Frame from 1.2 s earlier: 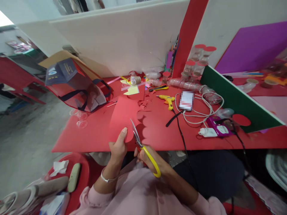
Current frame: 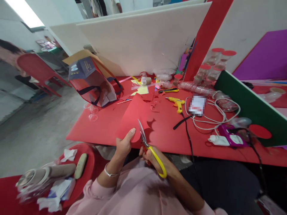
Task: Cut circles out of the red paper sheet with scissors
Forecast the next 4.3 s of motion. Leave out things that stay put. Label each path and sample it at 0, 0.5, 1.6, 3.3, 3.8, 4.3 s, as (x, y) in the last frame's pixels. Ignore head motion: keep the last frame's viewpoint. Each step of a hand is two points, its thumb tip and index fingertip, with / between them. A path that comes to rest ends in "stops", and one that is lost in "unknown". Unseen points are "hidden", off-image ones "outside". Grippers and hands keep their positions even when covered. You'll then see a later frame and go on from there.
yellow-handled scissors: (149, 149) (150, 147) (149, 149) (167, 149) (174, 144) (171, 145)
red paper sheet: (135, 118) (136, 117) (135, 118) (169, 112) (184, 116) (185, 114)
left hand: (134, 128)/(133, 127) (136, 128)/(133, 128) (133, 129)/(130, 130) (155, 127)/(151, 126) (154, 141)/(160, 134) (172, 121)/(170, 120)
right hand: (149, 150)/(142, 157) (149, 150)/(142, 157) (147, 153)/(144, 160) (158, 147)/(156, 147) (172, 139)/(161, 144) (166, 139)/(160, 147)

